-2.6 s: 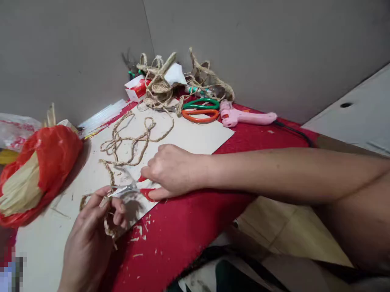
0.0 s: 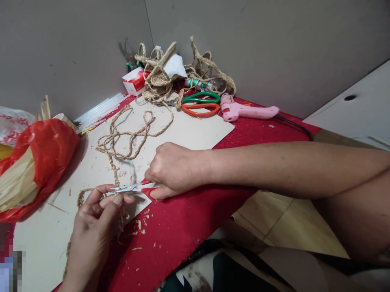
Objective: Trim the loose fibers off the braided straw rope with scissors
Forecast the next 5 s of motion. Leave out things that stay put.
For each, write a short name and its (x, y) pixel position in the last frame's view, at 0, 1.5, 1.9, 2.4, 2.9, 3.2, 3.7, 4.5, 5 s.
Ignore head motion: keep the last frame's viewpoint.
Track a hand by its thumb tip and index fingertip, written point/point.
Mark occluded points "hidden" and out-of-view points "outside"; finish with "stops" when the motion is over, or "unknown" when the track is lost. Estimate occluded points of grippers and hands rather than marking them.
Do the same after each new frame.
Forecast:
red-handled scissors: (137, 188) (131, 180) (129, 165) (122, 167) (126, 47) (187, 4) (179, 30) (120, 101) (113, 107)
braided straw rope: (116, 180) (103, 180) (105, 183) (131, 190) (114, 167) (108, 149) (44, 63) (119, 163) (126, 171)
left hand: (126, 196)/(117, 191) (108, 198)/(107, 186) (110, 197)/(108, 183) (131, 207)/(125, 208) (112, 204)/(112, 192) (96, 188)/(98, 183) unknown
right hand: (149, 195)/(157, 182) (143, 188)/(151, 174) (137, 173)/(150, 173) (111, 187)/(125, 184) (91, 38)/(122, 76) outside/(176, 41) (163, 8)/(173, 55) (87, 101)/(122, 124) (88, 124)/(117, 137)

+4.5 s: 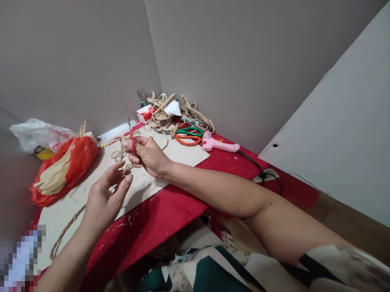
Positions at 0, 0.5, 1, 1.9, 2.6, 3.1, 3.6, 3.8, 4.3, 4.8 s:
red-handled scissors: (132, 140) (129, 141) (127, 175) (133, 188) (135, 189) (135, 186) (133, 179) stops
braided straw rope: (127, 166) (130, 172) (115, 174) (123, 179) (125, 181) (123, 179) (115, 175) stops
left hand: (132, 179)/(126, 165) (129, 180)/(133, 179) (113, 182)/(113, 184) (123, 190)/(120, 190) (124, 191)/(120, 193) (120, 188)/(118, 193) (112, 186)/(115, 181) (114, 187)/(116, 181) stops
right hand: (120, 141)/(131, 148) (118, 148)/(128, 154) (134, 183)/(147, 179) (141, 193)/(149, 186) (143, 194)/(150, 188) (143, 189)/(150, 188) (142, 184)/(151, 182) (141, 184)/(149, 180) (139, 183)/(147, 180) (140, 183)/(148, 176)

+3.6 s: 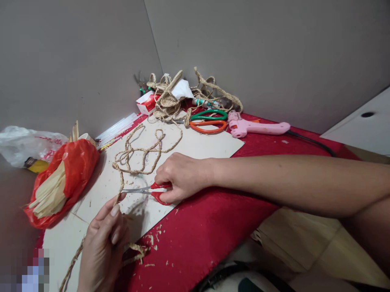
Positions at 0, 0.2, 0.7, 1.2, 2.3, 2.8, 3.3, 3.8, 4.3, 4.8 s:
red-handled scissors: (146, 191) (146, 189) (143, 191) (145, 187) (146, 188) (148, 189) (142, 177) (142, 174) (149, 177) (149, 203)
braided straw rope: (121, 188) (122, 186) (122, 185) (124, 185) (128, 192) (129, 193) (147, 198) (147, 198) (126, 192) (117, 194)
left hand: (120, 206)/(122, 196) (122, 207)/(124, 196) (122, 206)/(124, 196) (125, 206)/(126, 195) (132, 209)/(126, 194) (133, 207)/(127, 192) (144, 211)/(148, 204) (146, 214)/(145, 210) (131, 208)/(129, 195) (121, 212)/(120, 194)
right hand: (160, 196)/(170, 191) (158, 196)/(167, 188) (156, 196)/(165, 189) (157, 195)/(164, 182) (159, 193)/(166, 181) (160, 192)/(168, 186) (141, 197)/(155, 197) (141, 197)/(161, 191) (145, 200)/(164, 204) (152, 213)/(184, 218)

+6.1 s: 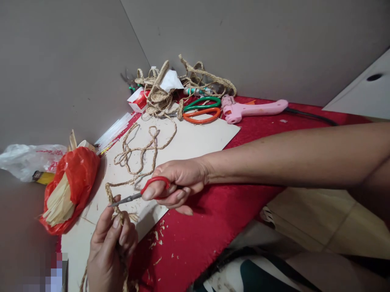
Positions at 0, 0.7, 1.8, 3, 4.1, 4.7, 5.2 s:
red-handled scissors: (139, 195) (144, 206) (141, 206) (143, 210) (142, 208) (142, 208) (132, 168)
braided straw rope: (112, 199) (118, 201) (113, 200) (110, 205) (111, 206) (113, 205) (121, 198)
left hand: (121, 221)/(112, 208) (118, 217)/(120, 210) (116, 225)/(112, 215) (112, 221)/(112, 214) (116, 226)/(112, 216) (117, 222)/(114, 213) (121, 215)/(121, 205)
right hand: (143, 199)/(171, 187) (150, 204)/(178, 217) (151, 202)/(178, 212) (152, 212)/(180, 215) (149, 216)/(178, 203) (151, 212)/(178, 213) (134, 190)/(147, 202)

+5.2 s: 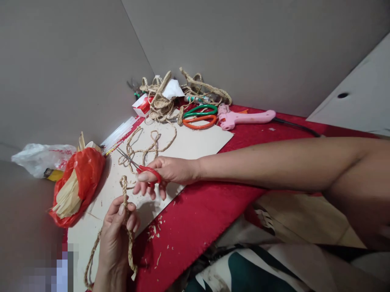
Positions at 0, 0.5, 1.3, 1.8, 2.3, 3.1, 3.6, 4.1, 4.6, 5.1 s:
red-handled scissors: (136, 166) (141, 146) (143, 147) (139, 156) (145, 177) (148, 189) (149, 189) (149, 188) (148, 188) (138, 164)
braided straw rope: (125, 193) (142, 188) (139, 187) (142, 192) (127, 188) (129, 191) (131, 190) (131, 190) (131, 190) (141, 191)
left hand: (125, 207)/(125, 199) (147, 201)/(146, 197) (147, 201)/(140, 188) (146, 201)/(147, 194) (131, 196)/(135, 190) (131, 197)/(132, 194) (133, 196)/(135, 195) (132, 197)/(134, 193) (132, 197)/(135, 193) (146, 200)/(142, 191)
right hand: (137, 183)/(147, 195) (134, 155)/(135, 173) (134, 157)/(136, 171) (133, 168)/(138, 179) (153, 186)/(162, 181) (157, 194)/(162, 181) (159, 195)/(167, 185) (159, 195)/(167, 186) (159, 193)/(167, 187) (136, 180)/(144, 189)

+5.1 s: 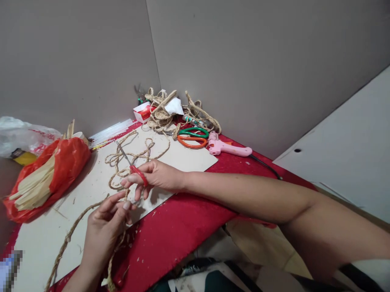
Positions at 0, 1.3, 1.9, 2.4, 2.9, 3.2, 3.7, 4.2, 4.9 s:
red-handled scissors: (131, 165) (138, 147) (123, 192) (124, 188) (128, 191) (128, 187) (132, 171) (130, 166) (136, 157)
braided straw rope: (127, 193) (121, 190) (99, 188) (107, 187) (103, 188) (104, 188) (103, 189) (130, 192) (128, 184)
left hand: (129, 203)/(126, 193) (115, 202)/(123, 198) (101, 202)/(99, 195) (105, 203)/(102, 198) (102, 204)/(100, 197) (103, 206)/(99, 195) (104, 205)/(100, 195) (130, 202)/(129, 193) (123, 199)/(129, 195)
right hand: (127, 182)/(130, 191) (128, 160)/(127, 171) (140, 204)/(146, 192) (137, 200)/(143, 180) (138, 200)/(145, 186) (138, 196)/(145, 186) (138, 180)/(148, 180) (124, 184)/(130, 185) (127, 173)/(140, 172)

